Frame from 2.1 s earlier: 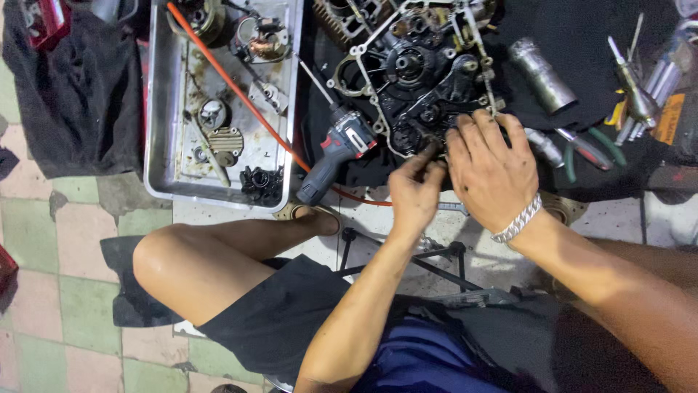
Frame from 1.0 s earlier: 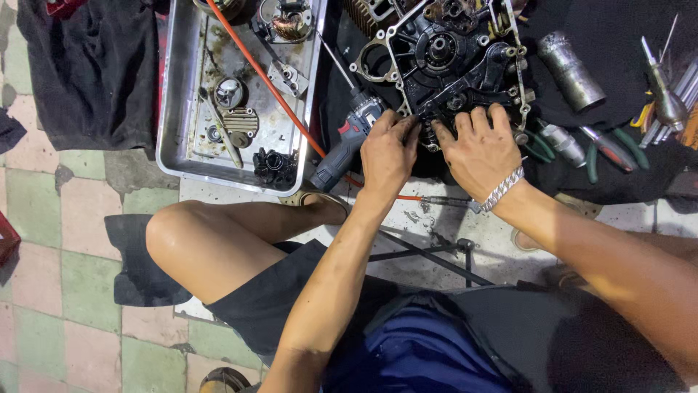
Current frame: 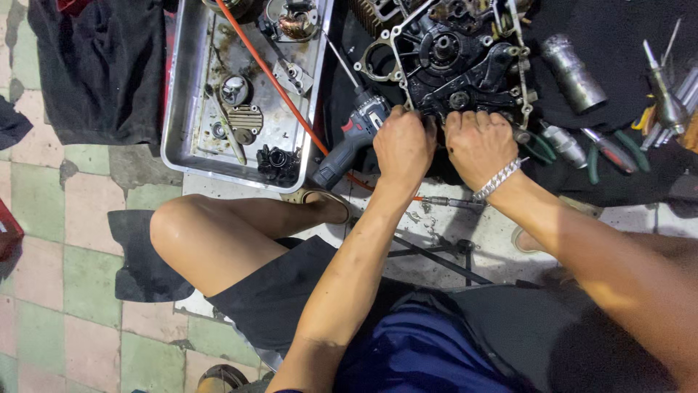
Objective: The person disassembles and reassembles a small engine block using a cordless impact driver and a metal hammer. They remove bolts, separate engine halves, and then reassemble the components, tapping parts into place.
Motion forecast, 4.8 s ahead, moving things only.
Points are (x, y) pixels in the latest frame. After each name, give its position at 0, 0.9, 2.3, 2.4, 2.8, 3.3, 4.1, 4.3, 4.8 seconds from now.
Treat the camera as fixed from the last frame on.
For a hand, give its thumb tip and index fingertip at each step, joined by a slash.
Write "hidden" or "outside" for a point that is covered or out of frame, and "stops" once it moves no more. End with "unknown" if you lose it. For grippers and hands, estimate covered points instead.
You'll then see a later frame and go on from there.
left hand: (432, 119)/(419, 126) (282, 121)/(274, 124) (426, 125)/(424, 125) (426, 126)/(424, 125) (290, 132)/(283, 128) (282, 126)/(277, 121) (432, 142)/(417, 138) (310, 126)/(298, 125) (276, 147)/(269, 145)

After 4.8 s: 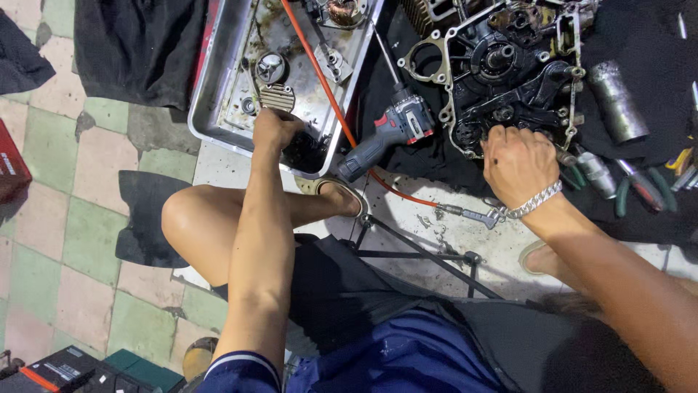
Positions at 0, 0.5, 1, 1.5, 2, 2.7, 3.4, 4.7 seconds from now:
engine crankcase block: (507, 79) (507, 79) (500, 83) (495, 87) (494, 88) (500, 92) (505, 94) (506, 93)
left hand: (301, 126)/(294, 123) (297, 123)/(289, 119) (288, 127)/(285, 123) (303, 132)/(298, 131) (300, 133)/(304, 127) (304, 131)/(296, 132) (458, 148)/(455, 141) (463, 150)/(459, 145)

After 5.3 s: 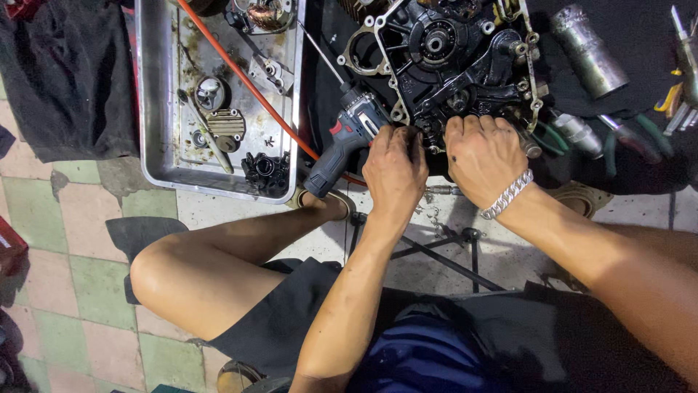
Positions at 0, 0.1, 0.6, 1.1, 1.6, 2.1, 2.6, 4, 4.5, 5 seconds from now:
engine crankcase block: (456, 63) (457, 64) (456, 64) (456, 63) (453, 66) (452, 66) (455, 67) (451, 68) (454, 64) (481, 58)
left hand: (419, 136)/(414, 133) (421, 137)/(416, 133) (420, 137)/(415, 134) (422, 140)/(414, 138) (421, 176)/(419, 144) (424, 177)/(417, 140) (427, 145)/(412, 142) (258, 146)/(250, 143) (275, 141)/(267, 141) (585, 30)/(527, 45)
right hand: (454, 136)/(461, 133) (452, 135)/(461, 135) (452, 136)/(459, 134) (452, 136)/(460, 138) (451, 137)/(459, 137) (450, 140)/(457, 138) (446, 140)/(458, 139) (443, 139)/(457, 140) (445, 162)/(455, 139) (559, 78)/(570, 66)

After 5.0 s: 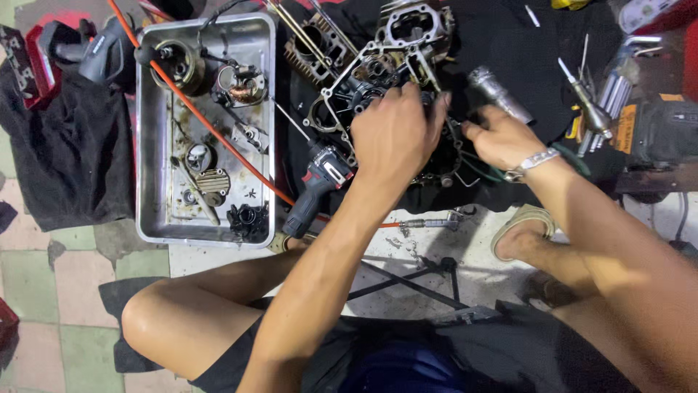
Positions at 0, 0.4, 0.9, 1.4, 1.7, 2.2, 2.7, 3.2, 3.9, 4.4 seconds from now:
engine crankcase block: (393, 115) (393, 122) (374, 138) (379, 128) (406, 115) (391, 125) (391, 125) (391, 125) (380, 128) (379, 123)
grey and red cordless impact driver: (318, 183) (318, 183) (318, 183) (323, 188) (328, 189) (439, 244) (598, 40) (516, 43) (511, 60) (511, 60)
left hand: (444, 93)/(414, 104) (409, 99)/(392, 122) (344, 167)/(335, 180) (326, 209)/(300, 201) (336, 219)/(308, 203) (436, 309)/(396, 262) (450, 306)/(447, 280) (362, 245)/(354, 238) (340, 130)/(327, 122) (356, 163)/(338, 146)
right hand: (467, 125)/(478, 116) (467, 122)/(467, 117) (427, 161)/(439, 135) (446, 138)/(452, 124) (477, 134)/(470, 123) (456, 319)/(449, 259) (584, 85)/(627, 52) (510, 72)/(543, 36) (453, 76)/(444, 88) (438, 74)/(434, 99)

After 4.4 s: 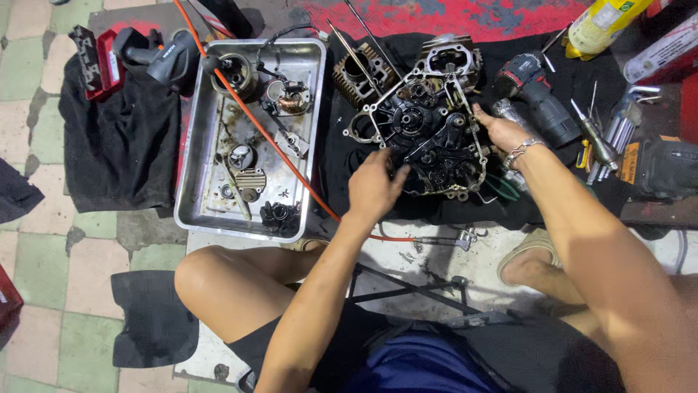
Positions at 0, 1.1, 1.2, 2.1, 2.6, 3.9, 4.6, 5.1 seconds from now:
engine crankcase block: (425, 139) (428, 142) (430, 141) (398, 166) (413, 180) (400, 165) (396, 157) (388, 161)
large steel cylinder socket: (513, 118) (513, 118) (513, 118) (513, 118) (513, 118) (526, 142) (504, 168) (473, 181)
left hand: (407, 168)/(390, 153) (404, 134)/(384, 128) (415, 129)/(389, 145) (321, 196)/(322, 203) (321, 154)/(318, 154) (317, 175)/(319, 187) (380, 192)/(364, 178) (376, 190)/(358, 177)
right hand: (474, 108)/(466, 129) (470, 115)/(468, 138) (474, 116)/(466, 134) (417, 167)/(449, 155) (409, 204)/(452, 199) (513, 157)/(543, 148) (482, 180)/(480, 183) (469, 186)/(468, 192)

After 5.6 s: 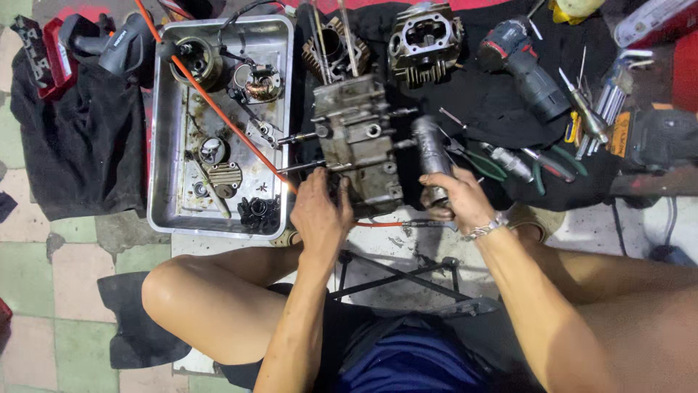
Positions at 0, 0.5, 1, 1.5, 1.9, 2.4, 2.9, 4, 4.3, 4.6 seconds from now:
engine crankcase block: (356, 144) (361, 136) (367, 140) (358, 146) (362, 139) (361, 141) (356, 148) (369, 149) stops
large steel cylinder socket: (433, 164) (475, 145) (432, 162) (456, 152) (479, 148) (451, 161) (439, 174) (460, 167) (489, 108) (482, 99)
left hand: (342, 181)/(320, 169) (342, 179)/(318, 166) (346, 175)/(323, 163) (344, 178)/(321, 165) (340, 178)/(317, 165) (344, 178)/(322, 164) (346, 180)/(323, 166) (348, 180)/(326, 166) (327, 183)/(314, 182) (264, 173)/(255, 168)
right hand: (430, 173)/(435, 173) (456, 154)/(452, 160) (434, 169)/(439, 169) (456, 152)/(451, 155) (454, 155)/(451, 162) (430, 165)/(432, 171) (442, 173)/(435, 182) (442, 178)/(447, 188) (474, 125)/(493, 130) (474, 121)/(512, 103)

